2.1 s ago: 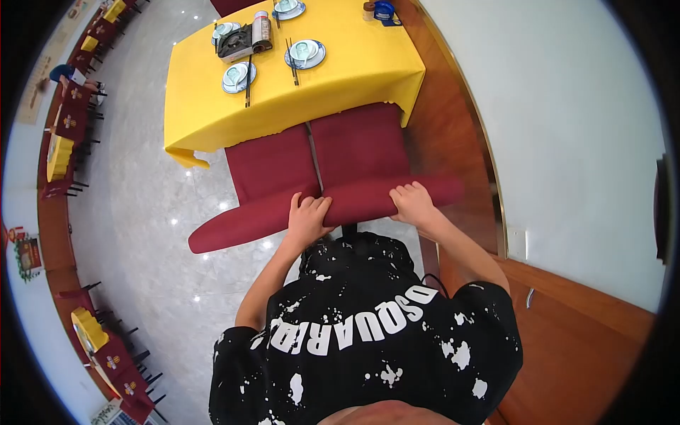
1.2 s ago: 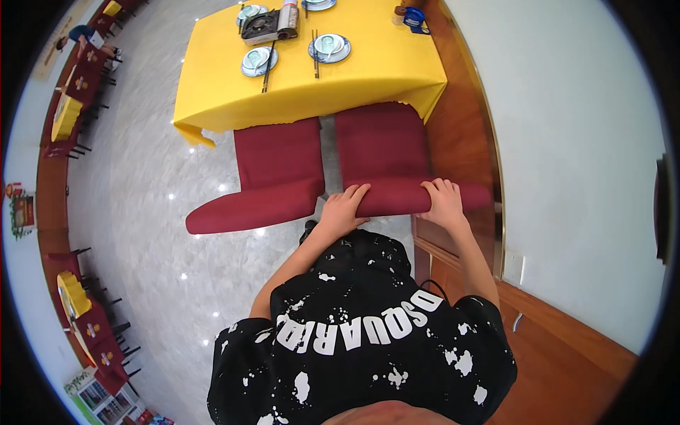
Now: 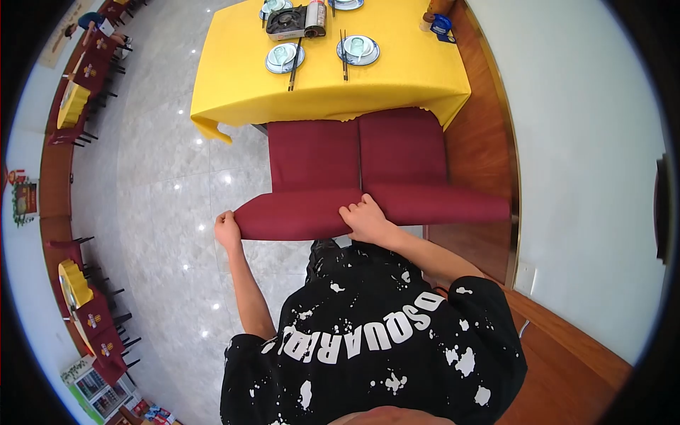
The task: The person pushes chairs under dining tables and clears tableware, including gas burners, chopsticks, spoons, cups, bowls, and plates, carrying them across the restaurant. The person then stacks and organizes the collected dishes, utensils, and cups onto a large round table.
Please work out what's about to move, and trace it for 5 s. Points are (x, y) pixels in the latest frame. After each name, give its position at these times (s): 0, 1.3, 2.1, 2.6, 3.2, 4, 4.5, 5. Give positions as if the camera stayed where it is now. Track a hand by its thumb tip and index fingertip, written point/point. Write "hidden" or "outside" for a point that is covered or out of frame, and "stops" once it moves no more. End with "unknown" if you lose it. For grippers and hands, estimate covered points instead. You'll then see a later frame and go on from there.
left hand: (227, 213)/(227, 214) (230, 218)/(231, 220) (184, 237)/(189, 238) (152, 180)/(155, 183) (142, 80)/(143, 82) (193, 3)/(192, 3) outside outside
right hand: (352, 234)/(348, 215) (328, 242)/(328, 209) (197, 202)/(215, 194) (140, 128)/(148, 124) (191, 82)/(191, 87) outside outside outside

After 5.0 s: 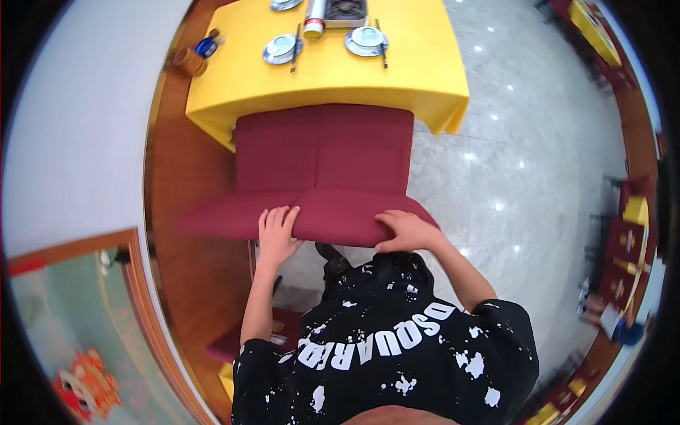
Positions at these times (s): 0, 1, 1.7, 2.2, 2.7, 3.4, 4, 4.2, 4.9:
maroon covered chair: (266, 186) (257, 192) (251, 187) (249, 185) (265, 181) stops
maroon covered chair: (363, 186) (351, 195) (345, 188) (348, 187) (366, 175) stops
left hand: (300, 237)/(296, 206) (252, 244)/(252, 225) (257, 229)/(265, 215) (259, 240)/(267, 214) (289, 226)/(290, 209) (404, 222)/(398, 218) (525, 100)/(519, 98) (501, 71)/(492, 71) (450, 12)/(452, 18)
right hand: (381, 242)/(383, 211) (324, 247)/(319, 227) (289, 241)/(281, 216) (284, 243)/(281, 214) (316, 237)/(317, 222) (513, 213)/(508, 211) (536, 185)/(534, 188) (534, 147)/(534, 147) (486, 2)/(485, 5)

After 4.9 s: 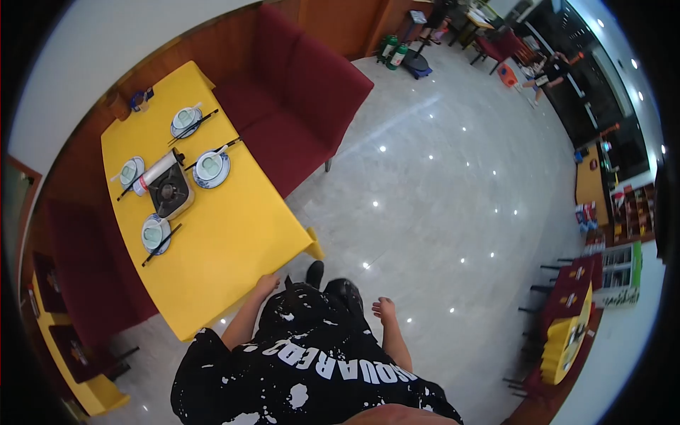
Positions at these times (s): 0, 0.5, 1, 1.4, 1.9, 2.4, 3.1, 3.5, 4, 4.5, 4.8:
maroon covered chair: (308, 117) (308, 117) (306, 109) (308, 103) (295, 110) (262, 122) stops
pair of black chopsticks: (212, 153) (212, 153) (212, 153) (212, 153) (212, 153) (212, 153) (212, 153) (212, 153) (205, 142) (189, 129) (192, 136)
left hand: (279, 280)/(279, 285) (293, 244)/(296, 245) (304, 222)/(299, 234) (350, 133)/(346, 139) (333, 104)/(326, 112) (283, 133)/(278, 136) (259, 135)/(260, 151) (226, 159)/(228, 165) (232, 148)/(238, 149) (202, 124)/(208, 118) (198, 122)/(203, 120)
right hand: (380, 299)/(379, 299) (409, 172)/(408, 176) (335, 54)/(325, 67) (325, 53)/(318, 71) (307, 70)/(311, 92) (266, 97)/(270, 116) (248, 98)/(256, 108) (205, 112)/(210, 116) (213, 134)/(218, 134) (201, 122)/(205, 124) (201, 109)/(201, 111)

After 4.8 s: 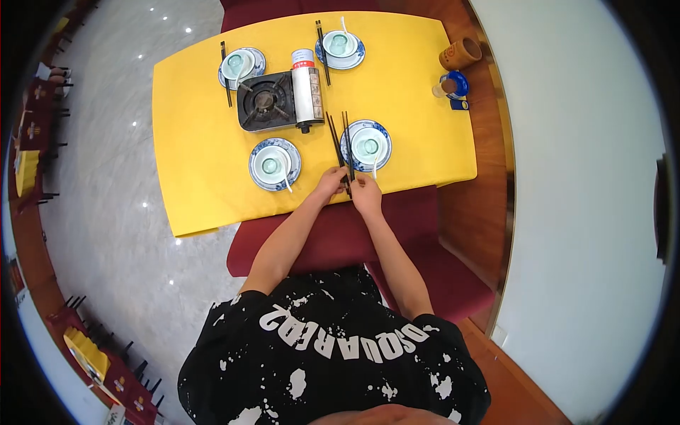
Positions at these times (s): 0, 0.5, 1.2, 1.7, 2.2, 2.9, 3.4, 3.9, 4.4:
portable gas stove with canister: (279, 100) (279, 100) (279, 100) (279, 100) (278, 101) (296, 104) (409, 117) (451, 145) (454, 146)
pair of black chopsticks: (337, 149) (336, 159) (215, 165) (190, 158) (187, 164) stops
pair of black chopsticks: (347, 147) (340, 158) (219, 162) (194, 154) (195, 162) stops
left hand: (344, 166)/(348, 174) (346, 176)/(345, 182) (210, 200)/(213, 202) (193, 176)/(185, 176) (240, 115)/(247, 112) (248, 118)/(252, 113) (377, 117)/(375, 116) (428, 146)/(425, 144) (435, 153)/(436, 150)
right hand: (353, 180)/(358, 176) (349, 188)/(346, 187) (245, 211)/(246, 200) (289, 147)/(295, 140) (309, 85)/(311, 89) (337, 90)/(335, 92) (449, 128)/(441, 124) (485, 150)/(482, 146) (486, 148)/(487, 145)

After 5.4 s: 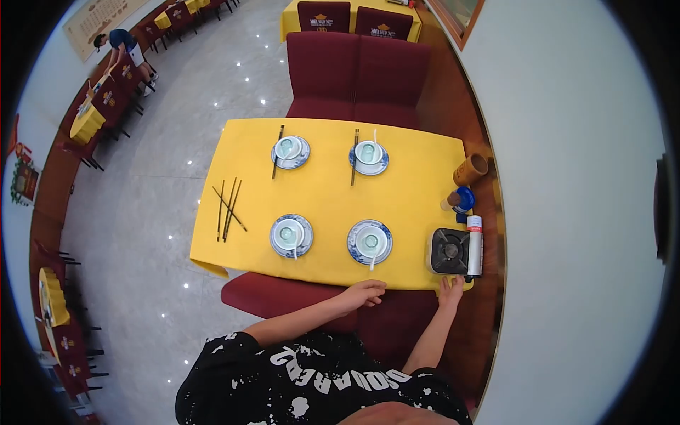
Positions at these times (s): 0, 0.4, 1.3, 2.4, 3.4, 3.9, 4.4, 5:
pair of black chopsticks: (277, 152) (277, 152) (277, 152) (277, 152) (235, 189) (216, 207) stops
pair of black chopsticks: (354, 157) (354, 157) (354, 157) (356, 149) (242, 208) (232, 202) (205, 212) (241, 200)
left hand: (380, 291)/(385, 287) (242, 283)/(251, 290) (171, 236)/(177, 237) (272, 127)/(279, 126) (214, 194)/(216, 195) (210, 224)/(208, 229) (209, 215)/(211, 221) (209, 211)/(209, 218)
right hand: (458, 275)/(458, 274) (355, 272)/(361, 266) (238, 210)/(247, 209) (348, 165)/(357, 165) (221, 228)/(227, 227) (218, 225)/(224, 222) (209, 211)/(205, 211) (236, 183)/(243, 188)

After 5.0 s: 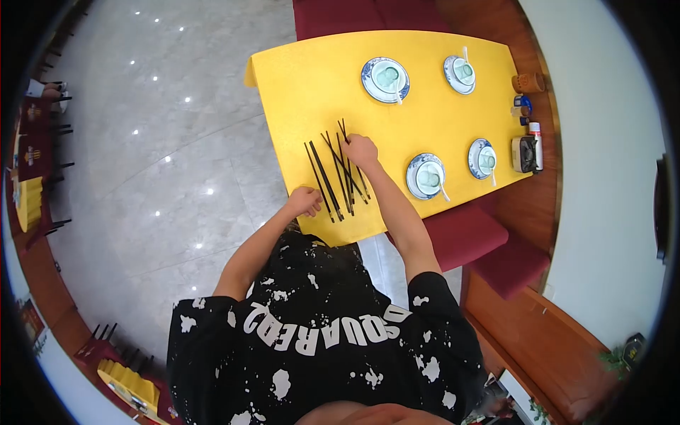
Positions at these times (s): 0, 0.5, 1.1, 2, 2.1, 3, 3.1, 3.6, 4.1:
pair of black chopsticks: (335, 173) (336, 170) (341, 172) (337, 172) (336, 172) (349, 179) stops
pair of black chopsticks: (345, 172) (338, 160) (342, 172) (339, 171) (338, 170) (351, 179) stops
pair of black chopsticks: (322, 181) (327, 178) (336, 173) (333, 173) (332, 172) (345, 179) stops
pair of black chopsticks: (354, 159) (345, 158) (348, 171) (342, 172) (341, 172) (356, 179) stops
white ceramic spoon: (441, 188) (441, 188) (441, 188) (441, 188) (441, 188) (439, 187) (435, 184) (499, 171) (488, 173)
left hand: (319, 194)/(319, 201) (329, 184)/(322, 179) (350, 225)/(358, 191) (339, 218)/(343, 198) (339, 217)/(343, 200) (347, 214)/(350, 200) (348, 208)/(351, 195) (399, 109)/(389, 110) (393, 88)/(398, 93)
right hand: (345, 143)/(351, 144) (350, 184)/(354, 171) (364, 208)/(362, 195) (349, 220)/(353, 204) (349, 218)/(352, 203) (442, 196)/(447, 190) (444, 195)/(449, 193) (502, 182)/(500, 184) (495, 173)/(494, 174)

